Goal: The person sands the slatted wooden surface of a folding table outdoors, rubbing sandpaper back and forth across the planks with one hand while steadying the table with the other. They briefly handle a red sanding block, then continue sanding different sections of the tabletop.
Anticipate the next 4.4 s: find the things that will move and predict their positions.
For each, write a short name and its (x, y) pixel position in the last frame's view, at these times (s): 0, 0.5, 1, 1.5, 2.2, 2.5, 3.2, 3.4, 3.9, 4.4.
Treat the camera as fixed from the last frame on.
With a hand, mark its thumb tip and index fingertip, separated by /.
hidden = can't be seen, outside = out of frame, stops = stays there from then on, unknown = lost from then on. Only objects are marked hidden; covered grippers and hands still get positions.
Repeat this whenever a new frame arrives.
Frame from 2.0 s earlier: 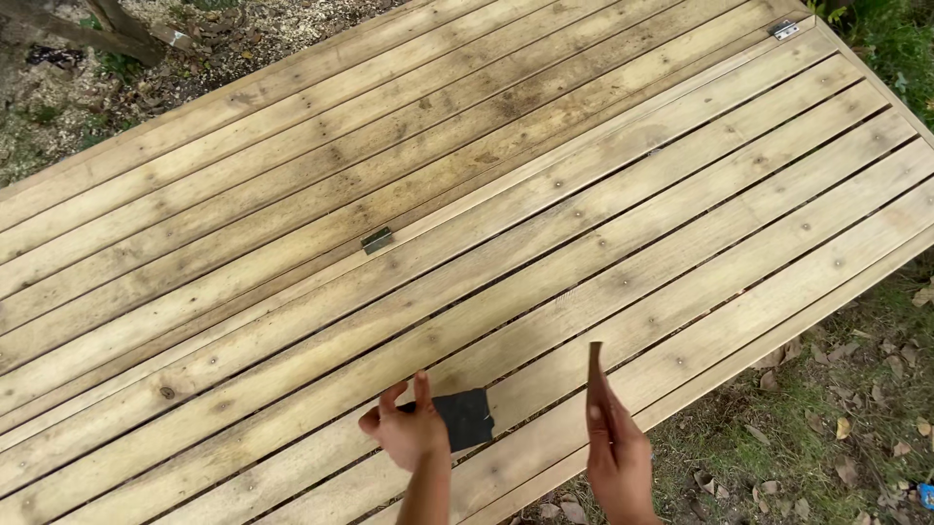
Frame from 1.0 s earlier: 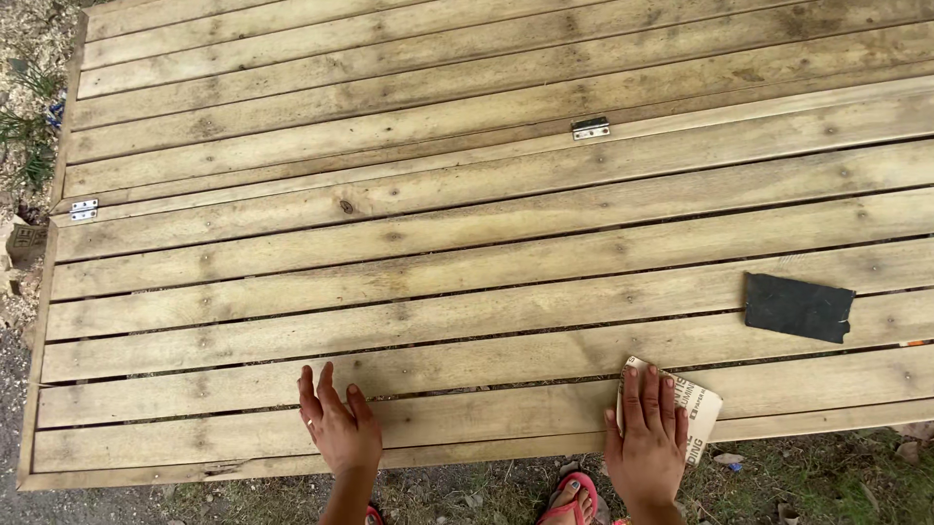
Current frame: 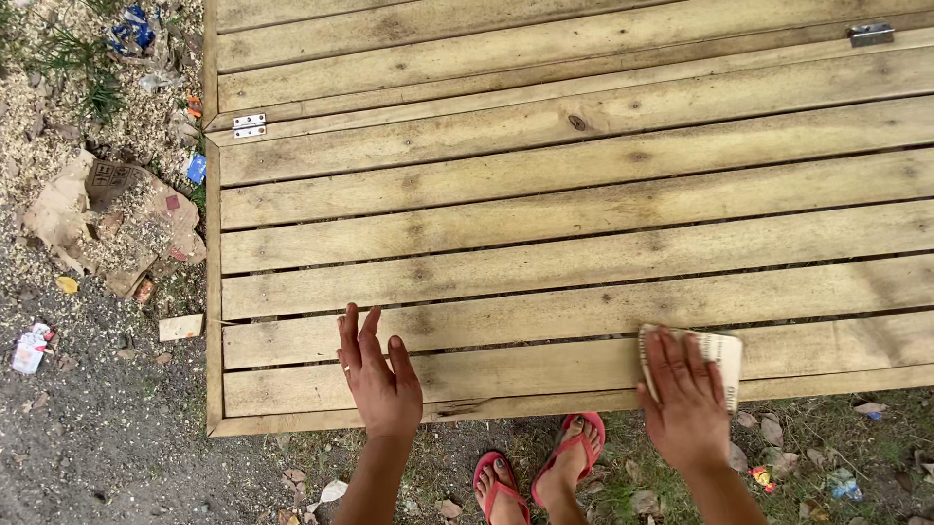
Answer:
folded sandpaper with beige printed backing: (692, 367) (512, 394) (928, 386) outside (531, 453) (607, 453) (638, 448) (622, 466) (560, 465) (611, 470)
left hand: (390, 338)/(375, 309) (510, 275)/(513, 254) (582, 310)/(598, 270) (566, 319)/(580, 280) (586, 319)/(606, 276) (591, 312)/(613, 268) (559, 353)/(590, 327) (557, 358)/(588, 329) (545, 364)/(576, 336) (540, 365)/(570, 337)
right hand: (626, 374)/(639, 323) (463, 438)/(463, 386) (838, 361)/(881, 329) (917, 405)/outside (514, 451)/(551, 436) (583, 430)/(639, 471) (606, 414)/(695, 467) (618, 435)/(663, 479) (573, 449)/(601, 480) (642, 459)/(657, 476)

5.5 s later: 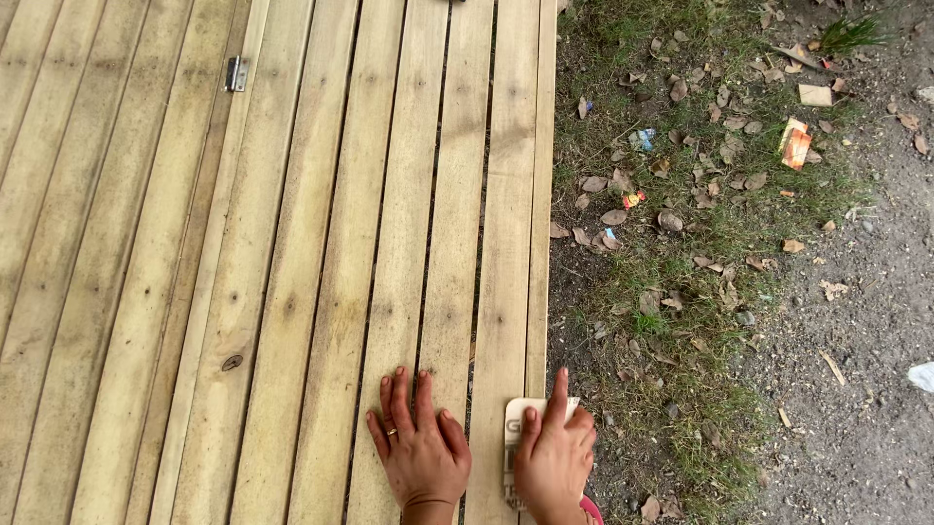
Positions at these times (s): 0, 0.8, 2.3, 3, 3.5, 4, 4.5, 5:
folded sandpaper with beige printed backing: (537, 437) (532, 474) (541, 424) (548, 235) (557, 237) (561, 150) (549, 153) (537, 155)
left hand: (442, 412)/(421, 375) (427, 368)/(413, 338) (422, 280)/(402, 241) (422, 302)/(399, 263) (421, 301)/(399, 263) (420, 306)/(396, 267) (419, 297)/(397, 257) (424, 293)/(404, 253)
right hand: (535, 399)/(567, 365) (529, 437)/(564, 401) (542, 379)/(571, 344) (545, 184)/(573, 190) (547, 208)/(560, 207) (527, 134)/(579, 99) (495, 395)/(529, 347) (483, 134)/(518, 89)

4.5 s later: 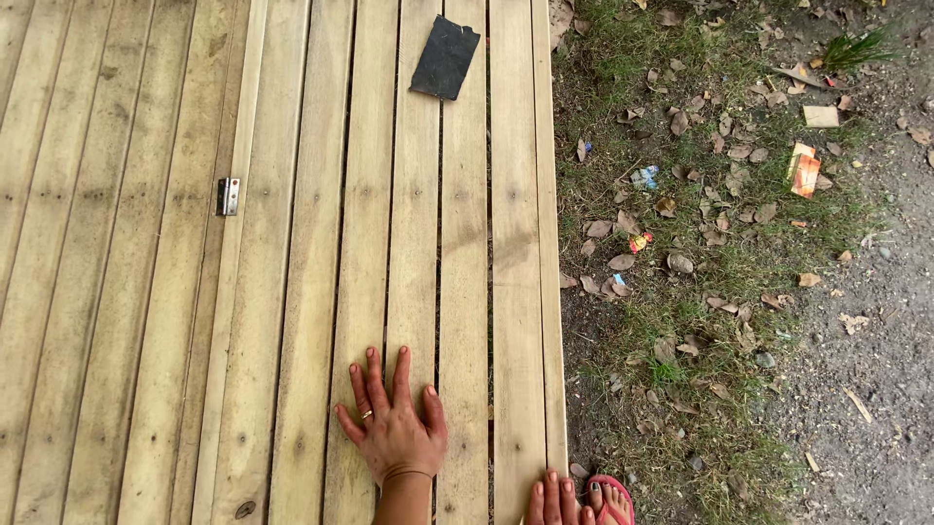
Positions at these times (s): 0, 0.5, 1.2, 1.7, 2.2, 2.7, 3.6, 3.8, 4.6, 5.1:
folded sandpaper with beige printed backing: (549, 232) (537, 238) outside (493, 277) outside (531, 462) outside (561, 472) (534, 314) (559, 364)
left hand: (426, 388)/(400, 349) (431, 386)/(407, 345) (393, 485)/(371, 444) (392, 500)/(368, 461) (401, 479)/(377, 438) (403, 484)/(379, 442) (399, 480)/(374, 440) (399, 485)/(374, 445) (387, 499)/(364, 463) (387, 446)/(372, 428)
right hand: (511, 489)/(543, 439) (479, 221)/(512, 170) outside (428, 269)/(454, 211) (476, 517)/(502, 455) (468, 440)/(514, 384) outside (502, 454)/(535, 399) (471, 310)/(488, 251) (499, 358)/(519, 302)

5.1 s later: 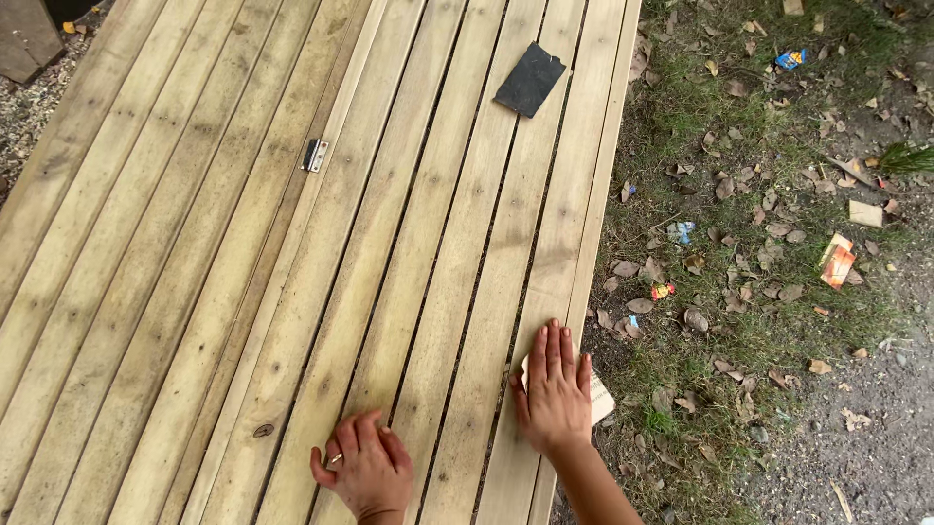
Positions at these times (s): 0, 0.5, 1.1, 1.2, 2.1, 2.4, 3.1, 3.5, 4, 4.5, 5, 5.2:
folded sandpaper with beige printed backing: (569, 391) (577, 218) (504, 254) (475, 315) outside (447, 369) (425, 431) (466, 247) (475, 230) (434, 384) (471, 274) (481, 340)
left hand: (393, 426)/(382, 406) (487, 330)/(466, 293) (424, 323)/(392, 298) (375, 387)/(345, 365) outside (467, 353)/(436, 334) (446, 411)/(424, 388) (493, 262)/(481, 233) (504, 245)/(489, 219) (457, 371)/(438, 340) (497, 290)/(479, 250) (515, 351)/(495, 309)
right hand: (514, 371)/(545, 324) (524, 196)/(556, 155) (447, 268)/(450, 213) (422, 343)/(419, 283) (415, 394)/(414, 391) (494, 223)/(482, 195) (504, 227)/(485, 196) (516, 214)/(502, 175) (516, 216)/(521, 176) (511, 207)/(503, 168) (512, 210)/(501, 172) (513, 214)/(502, 178)

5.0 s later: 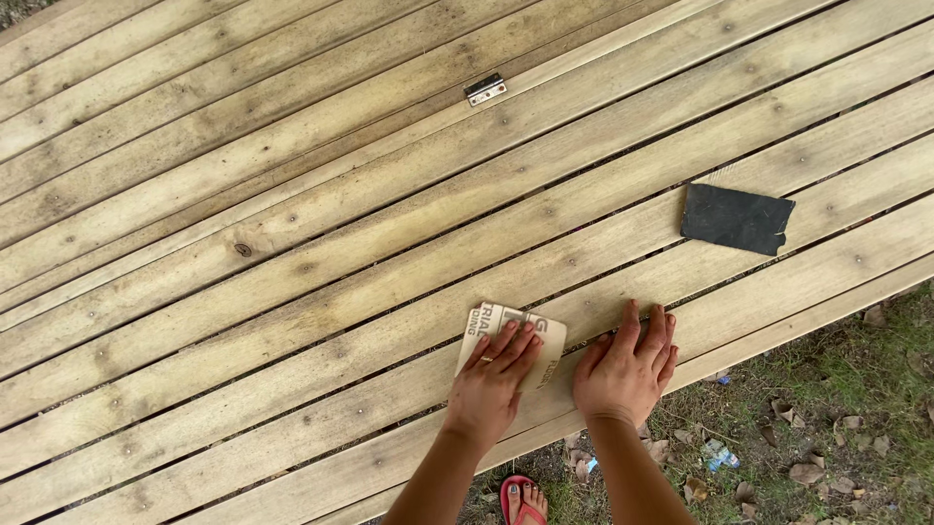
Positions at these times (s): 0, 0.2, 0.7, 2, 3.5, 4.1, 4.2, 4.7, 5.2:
folded sandpaper with beige printed backing: (512, 344) (463, 395) (495, 390) (576, 316) (578, 301) (224, 447) (356, 379) (129, 495) (154, 490)
left hand: (517, 379)/(539, 336) (476, 433)/(499, 388) (513, 405)/(531, 369) (590, 351)/(607, 323) (580, 325)/(591, 291) (261, 448)/(245, 418) (359, 397)/(349, 352) (182, 472)/(161, 445) (195, 487)/(191, 454)
right hand: (604, 337)/(635, 299) (602, 340)/(630, 303) (612, 345)/(634, 305) (637, 353)/(672, 314) (636, 323)/(659, 294) (543, 309)/(562, 268) (489, 319)/(503, 276) (449, 317)/(461, 278) (458, 316)/(464, 279)

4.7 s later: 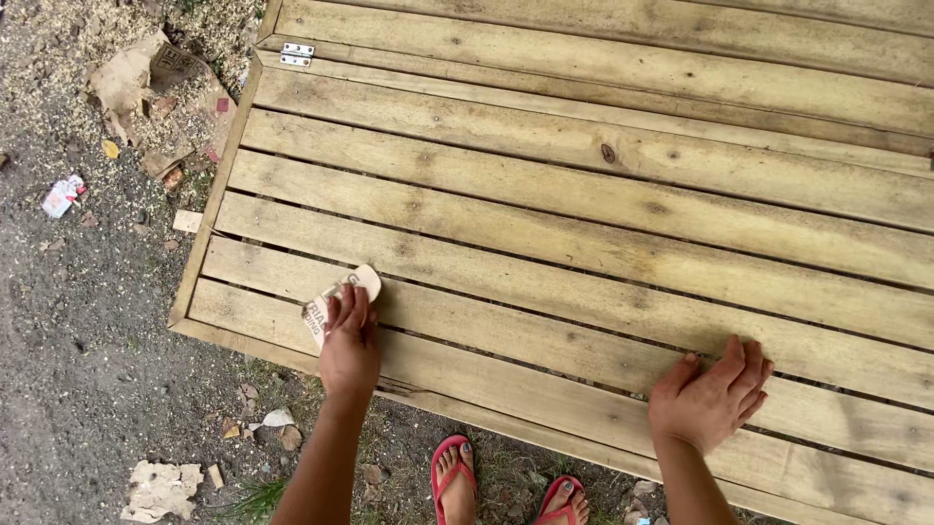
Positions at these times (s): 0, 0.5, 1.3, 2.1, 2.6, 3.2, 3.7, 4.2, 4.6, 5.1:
folded sandpaper with beige printed backing: (341, 305) (347, 311) (521, 341) (566, 407) (551, 343) (538, 355) (395, 320) (455, 327) (656, 354) (343, 268)
left hand: (384, 316)/(381, 283) (376, 331)/(385, 301) (511, 335)/(516, 328) (538, 379)/(565, 387) (547, 366)/(568, 353) (526, 368)/(551, 337) (421, 338)/(428, 305) (464, 353)/(489, 323) (646, 383)/(669, 349) (378, 274)/(375, 240)
right hand: (691, 358)/(735, 335) (701, 363)/(737, 337) (701, 361)/(739, 335) (699, 360)/(737, 333) (698, 360)/(738, 335) (690, 364)/(723, 336) (689, 372)/(707, 334) (714, 398)/(726, 353) (714, 391)/(722, 353) (731, 393)/(753, 353)

